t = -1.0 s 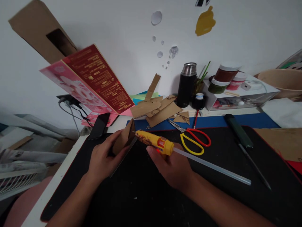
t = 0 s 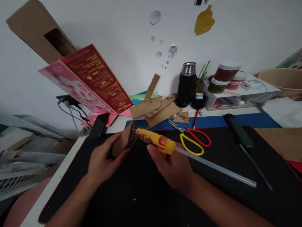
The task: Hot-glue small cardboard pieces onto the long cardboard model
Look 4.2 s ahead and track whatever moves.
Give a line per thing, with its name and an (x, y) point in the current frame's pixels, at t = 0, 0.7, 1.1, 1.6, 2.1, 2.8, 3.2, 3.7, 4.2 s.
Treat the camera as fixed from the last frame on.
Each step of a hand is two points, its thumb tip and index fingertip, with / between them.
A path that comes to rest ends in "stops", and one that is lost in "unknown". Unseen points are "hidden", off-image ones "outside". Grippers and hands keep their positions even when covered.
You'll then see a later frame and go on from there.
yellow hot glue gun: (157, 140) (157, 139) (156, 141) (152, 143) (150, 146) (151, 145) (153, 143) stops
right hand: (147, 145)/(145, 148) (148, 144)/(147, 151) (146, 146)/(146, 155) (144, 149)/(141, 154) (141, 153)/(141, 157) (143, 151)/(140, 154) (145, 148)/(143, 153) (146, 148)/(143, 147) (146, 147)/(145, 152)

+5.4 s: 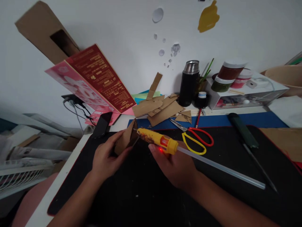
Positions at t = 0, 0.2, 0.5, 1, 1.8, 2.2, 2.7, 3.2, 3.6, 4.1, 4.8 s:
yellow hot glue gun: (158, 139) (158, 139) (159, 138) (159, 137) (157, 142) (154, 144) (153, 145) (156, 141) stops
long cardboard model: (126, 139) (127, 139) (127, 139) (127, 137) (124, 138) (124, 139) (124, 140) (125, 141) (119, 143) (117, 145) (121, 148)
left hand: (128, 146)/(123, 131) (129, 145)/(125, 132) (130, 146)/(125, 132) (128, 146)/(124, 131) (126, 144)/(118, 130) (128, 144)/(121, 130) (128, 145)/(121, 131) (128, 147)/(123, 133) (121, 142)/(113, 129) (115, 140)/(115, 128) (121, 145)/(122, 130)
right hand: (149, 145)/(147, 146) (150, 143)/(148, 146) (151, 143)/(150, 147) (150, 143)/(148, 145) (148, 149)/(148, 151) (146, 152)/(145, 152) (145, 151)/(145, 153) (148, 147)/(147, 149) (148, 146)/(151, 152) (149, 148)/(153, 156) (148, 147)/(148, 151)

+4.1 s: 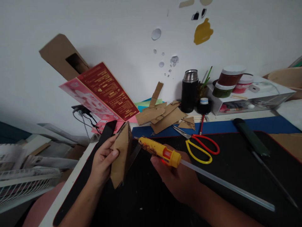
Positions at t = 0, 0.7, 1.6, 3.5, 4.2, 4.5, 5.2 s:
yellow hot glue gun: (160, 151) (159, 150) (162, 146) hidden (160, 148) (161, 148) (162, 145)
long cardboard model: (121, 154) (125, 156) (127, 157) (130, 151) stops
left hand: (119, 148)/(119, 136) (125, 154)/(126, 138) (128, 156)/(129, 140) (132, 157)/(128, 141) stops
right hand: (151, 157)/(156, 165) (150, 156)/(151, 160) (153, 152)/(153, 157) unknown

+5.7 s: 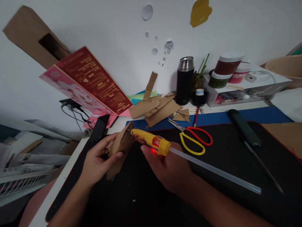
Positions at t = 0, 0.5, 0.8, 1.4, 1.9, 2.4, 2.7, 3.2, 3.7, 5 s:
long cardboard model: (121, 148) (121, 148) (121, 149) (122, 144) (122, 143) (123, 143) (123, 143) (111, 148) (115, 149) (119, 148)
left hand: (124, 151)/(119, 135) (124, 151)/(119, 135) (123, 151)/(119, 136) (123, 150)/(119, 135) (123, 150)/(119, 135) (123, 150)/(120, 136) (122, 151)/(119, 136) (107, 147)/(106, 131) (114, 148)/(113, 132) (122, 151)/(116, 134)
right hand: (142, 146)/(144, 151) (142, 146)/(146, 154) (144, 144)/(148, 151) (143, 143)/(145, 150) (145, 141)/(147, 148) (146, 140)/(148, 148) (147, 140)/(149, 150) (145, 143)/(147, 147) (143, 145)/(143, 146) (142, 145)/(142, 147)

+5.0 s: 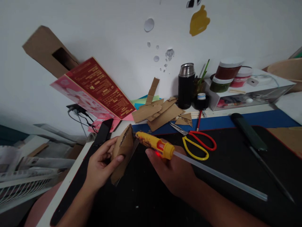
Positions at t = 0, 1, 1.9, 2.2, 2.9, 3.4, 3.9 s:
yellow hot glue gun: (156, 144) (165, 131) (161, 134) (162, 135) (154, 139) (156, 138) (150, 156)
long cardboard model: (122, 152) (124, 169) (138, 181) (139, 174) (134, 150) (135, 150) (133, 151)
left hand: (125, 155)/(119, 139) (122, 147)/(134, 146) (139, 157)/(154, 162) (136, 154)/(147, 153) (117, 141)/(129, 135) (124, 143)/(132, 138) (119, 140)/(115, 134)
right hand: (145, 150)/(145, 151) (158, 130)/(155, 144) (153, 135)/(158, 155) (154, 134)/(156, 150) (141, 149)/(148, 152) (141, 155)/(149, 148) (142, 163)/(143, 157)

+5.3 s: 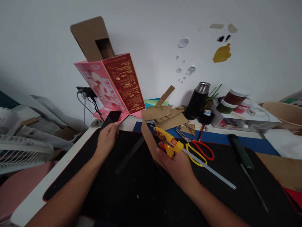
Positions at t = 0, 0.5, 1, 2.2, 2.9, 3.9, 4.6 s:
yellow hot glue gun: (168, 140) (152, 159) (146, 166) (175, 136) (184, 131) (167, 142) (165, 143)
long cardboard model: (151, 144) (148, 141) (148, 148) (135, 130) (140, 151) (135, 156) (135, 160)
right hand: (158, 147)/(157, 144) (151, 162)/(148, 159) (147, 170)/(144, 165) (176, 131)/(165, 140) (184, 127)/(172, 136) (163, 145)/(161, 146) (160, 145)/(163, 148)

